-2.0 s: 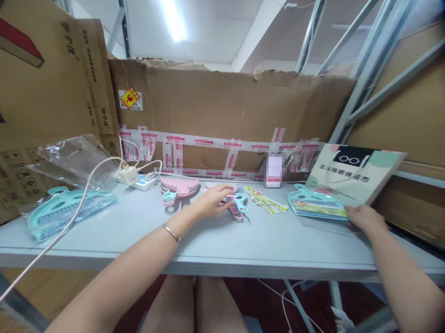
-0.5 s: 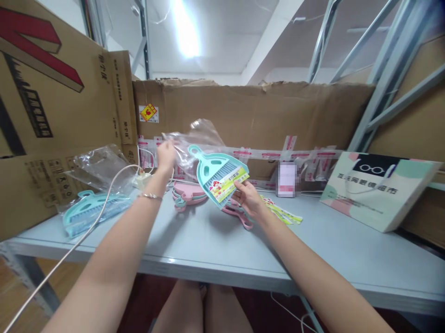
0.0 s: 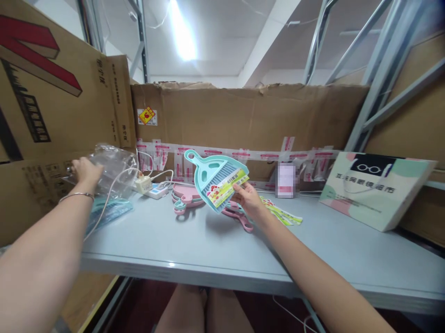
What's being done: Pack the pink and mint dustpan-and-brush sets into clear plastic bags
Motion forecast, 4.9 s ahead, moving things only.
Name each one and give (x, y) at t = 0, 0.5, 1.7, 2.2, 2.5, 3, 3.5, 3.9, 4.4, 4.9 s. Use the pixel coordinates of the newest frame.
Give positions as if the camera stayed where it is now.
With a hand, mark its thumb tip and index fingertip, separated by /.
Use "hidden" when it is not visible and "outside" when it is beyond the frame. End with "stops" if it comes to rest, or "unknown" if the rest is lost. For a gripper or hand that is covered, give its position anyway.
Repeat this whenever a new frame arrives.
mint dustpan: (218, 179) (222, 178) (210, 195) (198, 181) (197, 191) (198, 192) (198, 192) (192, 167) (216, 233) (222, 187)
mint brush: (218, 178) (222, 178) (215, 199) (229, 186) (232, 200) (235, 199) (234, 199) (235, 198) hidden hidden
yellow-green label card: (228, 188) (233, 189) (265, 210) stops
right hand: (231, 184)/(233, 181) (235, 185)/(236, 183) (214, 185)/(219, 183) (240, 189)/(232, 191) (246, 201)/(228, 194) (247, 194)/(238, 195) (244, 194)/(236, 196) (248, 188)/(240, 188) (227, 194)/(216, 206) (232, 182)/(233, 179)

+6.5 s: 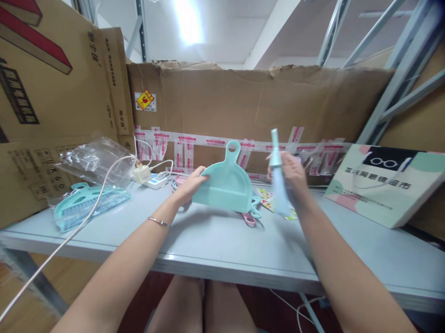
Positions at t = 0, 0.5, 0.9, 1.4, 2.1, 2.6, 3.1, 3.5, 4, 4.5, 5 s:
mint dustpan: (225, 185) (227, 182) (222, 188) (222, 203) (219, 214) (216, 210) (218, 209) (219, 194) (220, 183) (220, 187) (218, 182)
mint brush: (240, 179) (224, 193) (219, 197) (221, 203) (219, 211) (216, 209) (217, 208) (219, 194) (219, 182) (221, 186) (222, 180)
yellow-green label card: (275, 202) (275, 202) (275, 202) (275, 202) (275, 202) (275, 202) (271, 208) (258, 228) (222, 193) (225, 194) (227, 182)
left hand: (211, 177)/(210, 176) (220, 177)/(221, 173) (223, 196)/(224, 177) (220, 193)/(224, 185) (223, 193)/(223, 192) (220, 191)/(221, 190) (220, 188)/(220, 188) (212, 176)/(212, 180) (218, 172)/(215, 174) (222, 193)/(218, 184) (222, 181)/(217, 176)

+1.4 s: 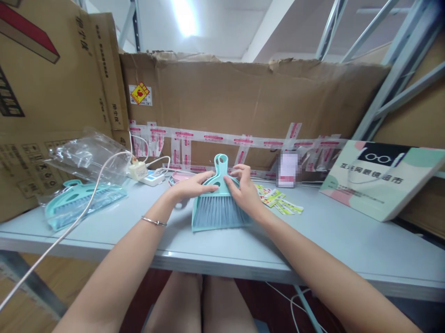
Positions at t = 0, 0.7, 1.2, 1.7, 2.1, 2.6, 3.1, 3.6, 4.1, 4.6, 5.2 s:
mint dustpan: (220, 199) (217, 210) (215, 206) (216, 205) (218, 190) (219, 179) (218, 183) (217, 178) (215, 181) (221, 177) (222, 179)
mint brush: (220, 199) (217, 207) (215, 205) (216, 204) (218, 190) (218, 178) (220, 182) (221, 176) (219, 179) (225, 176) (225, 178)
clear plastic bag: (86, 156) (86, 156) (86, 156) (86, 156) (86, 156) (86, 156) (86, 156) (86, 156) (83, 155) (134, 77) (183, 144)
yellow-green label card: (271, 197) (271, 197) (271, 197) (271, 203) (268, 222) (222, 187) (225, 189) (227, 177) (227, 178) (237, 172) (236, 175)
left hand: (219, 189)/(222, 181) (222, 189)/(221, 188) (218, 187)/(220, 186) (219, 184)/(218, 184) (210, 172)/(210, 176) (217, 168)/(213, 170) (221, 189)/(216, 180) (220, 177)/(216, 172) (105, 155)/(95, 155) (161, 121)/(158, 109) (170, 143)/(171, 141)
right hand: (226, 177)/(231, 170) (218, 185)/(214, 189) (274, 174)/(278, 178) unknown

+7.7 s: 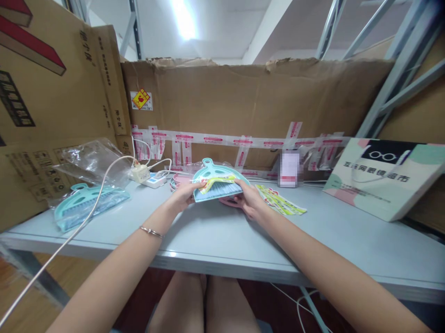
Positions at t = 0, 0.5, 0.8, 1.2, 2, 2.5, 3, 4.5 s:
mint dustpan: (218, 181) (216, 177) (216, 175) (214, 168) (221, 166) (219, 162) (215, 173) hidden
mint brush: (218, 182) (216, 177) (216, 175) (214, 169) (221, 167) (219, 164) (215, 175) hidden
clear plastic bag: (216, 178) (216, 177) (216, 180) (214, 176) (222, 174) (219, 168) (215, 174) hidden
yellow-green label card: (218, 181) (214, 176) (213, 172) (211, 168) (220, 168) (219, 168) (216, 182) hidden
left hand: (209, 184)/(208, 184) (207, 181)/(207, 180) (206, 184)/(205, 180) (196, 177)/(196, 173) (214, 189)/(205, 162) (206, 176)/(196, 179) (203, 194)/(203, 184) (187, 165)/(196, 168)

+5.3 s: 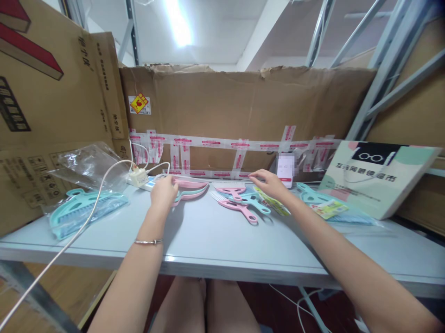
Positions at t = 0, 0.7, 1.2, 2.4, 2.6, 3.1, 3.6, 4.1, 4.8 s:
pink dustpan: (189, 183) (205, 204) (210, 198) (209, 195) (207, 193) (209, 191) (211, 190) (211, 195) (210, 195)
pink brush with white bristles: (229, 191) (229, 191) (229, 191) (276, 164) (242, 180) (210, 195) stops
left hand: (178, 183)/(176, 183) (187, 166)/(177, 149) (201, 187)/(203, 187) (198, 185)/(205, 178) (199, 186)/(206, 178) (205, 177)/(209, 178) (212, 186)/(212, 178) (209, 184)/(208, 184) (207, 184)/(205, 187)
right hand: (251, 178)/(249, 179) (218, 184)/(218, 184) (240, 176)/(237, 179) (309, 157)/(302, 152) (276, 160)/(269, 150) (219, 184)/(222, 167) (217, 185)/(224, 165) (215, 184)/(217, 187) (214, 184)/(215, 186)

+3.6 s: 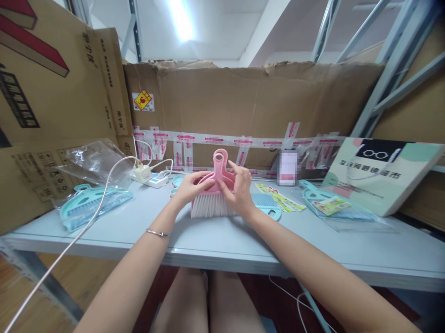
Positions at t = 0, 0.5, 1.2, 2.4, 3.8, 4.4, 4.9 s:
pink dustpan: (216, 185) (215, 190) (214, 190) (216, 191) (217, 187) (217, 173) (222, 179)
pink brush with white bristles: (214, 190) (216, 192) (216, 191) (215, 192) (218, 189) (220, 173) (223, 177)
yellow-green label card: (286, 201) (286, 201) (286, 201) hidden (214, 199) (221, 178) (227, 180)
left hand: (216, 181)/(215, 174) (213, 179)/(211, 180) (211, 179)/(208, 182) (210, 180)/(209, 179) (215, 195)/(212, 176) (210, 176)/(199, 163) (144, 148)/(138, 147)
right hand: (220, 180)/(228, 161) (219, 180)/(220, 183) (218, 179)/(219, 182) unknown

